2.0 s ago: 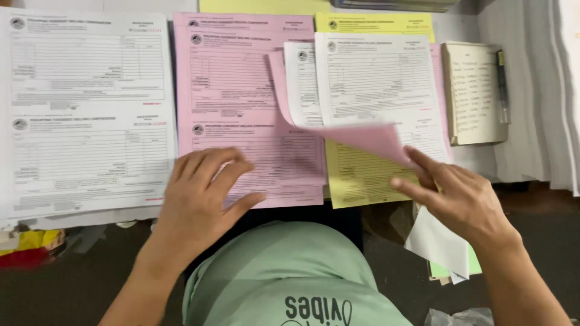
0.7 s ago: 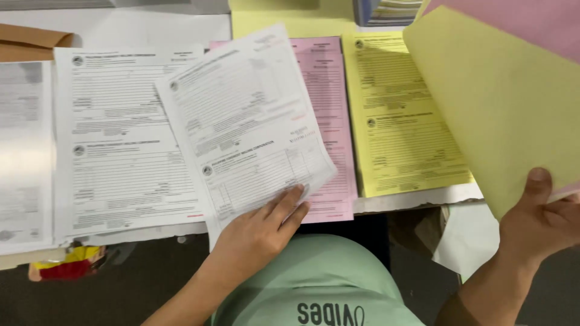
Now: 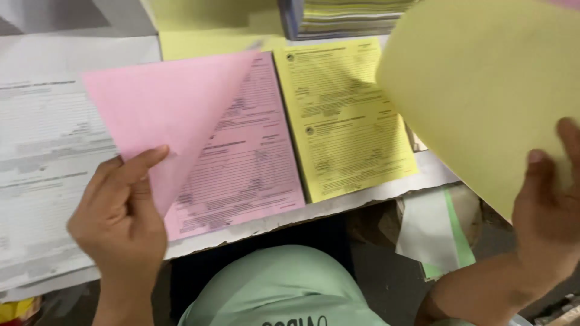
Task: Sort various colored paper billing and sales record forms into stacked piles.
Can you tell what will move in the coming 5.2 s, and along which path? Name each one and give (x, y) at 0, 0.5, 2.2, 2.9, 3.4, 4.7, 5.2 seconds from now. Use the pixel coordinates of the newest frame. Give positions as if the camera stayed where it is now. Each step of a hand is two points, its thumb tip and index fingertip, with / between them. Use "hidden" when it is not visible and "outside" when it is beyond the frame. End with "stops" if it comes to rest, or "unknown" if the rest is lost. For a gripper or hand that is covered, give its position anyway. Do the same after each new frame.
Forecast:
bundle of white, pink and yellow forms: (485, 95) (331, 86) hidden (358, 105) (364, 94) (378, 90) (363, 95)
white invoice form: (274, 154) (306, 154) hidden hidden hidden hidden hidden
white invoice form: (43, 177) (43, 177) (43, 177) (83, 165) (59, 150) (161, 50) (280, 159)
pink invoice form: (240, 168) (240, 168) (240, 168) (240, 168) (240, 168) (208, 109) hidden
pink invoice form: hidden hidden hidden hidden hidden (259, 153) (231, 141)
left hand: (168, 172)/(159, 143) (356, 188)/(354, 170) (228, 214)/(227, 205) (109, 243)/(109, 237) (82, 230)/(75, 233) (191, 147)/(167, 109) (380, 178)/(377, 163)
right hand: (535, 159)/(548, 145) (403, 172)/(382, 152) unknown

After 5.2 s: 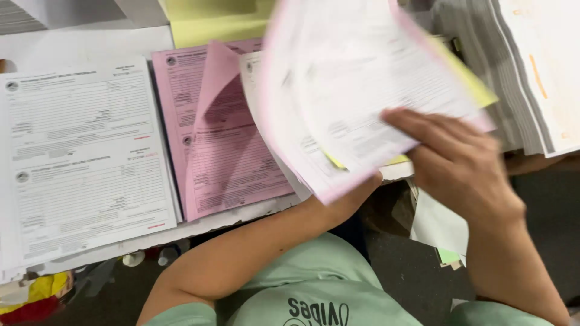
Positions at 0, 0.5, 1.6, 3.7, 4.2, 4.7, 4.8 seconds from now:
bundle of white, pink and yellow forms: (362, 91) (345, 85) (399, 60) hidden hidden hidden (472, 92)
white invoice form: (276, 158) (307, 154) hidden hidden hidden hidden hidden
pink invoice form: (231, 140) (246, 138) (244, 115) (250, 129) (250, 129) (293, 133) (247, 110)
white invoice form: (86, 158) (86, 158) (86, 158) (97, 147) (215, 138) (217, 126) (195, 85)
left hand: (383, 176)/(380, 161) (366, 164)/(367, 164) (213, 108)/(198, 86) (85, 217)/(64, 204) (256, 216)/(259, 204) (227, 191)/(241, 177) (215, 164)/(228, 141)
right hand: (408, 135)/(412, 149) (388, 173)/(376, 140) (441, 121)/(441, 124) unknown

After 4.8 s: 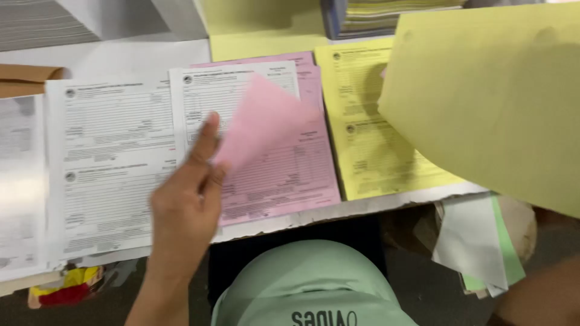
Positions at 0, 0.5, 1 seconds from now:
bundle of white, pink and yellow forms: (489, 100) (346, 77) (337, 94)
white invoice form: (213, 100) (289, 153) (288, 155)
left hand: (232, 176)/(245, 154) (364, 176)/(366, 163) (364, 173)/(363, 170)
right hand: (511, 161)/(506, 157) (409, 142)/(405, 143) (393, 174)/(384, 150)

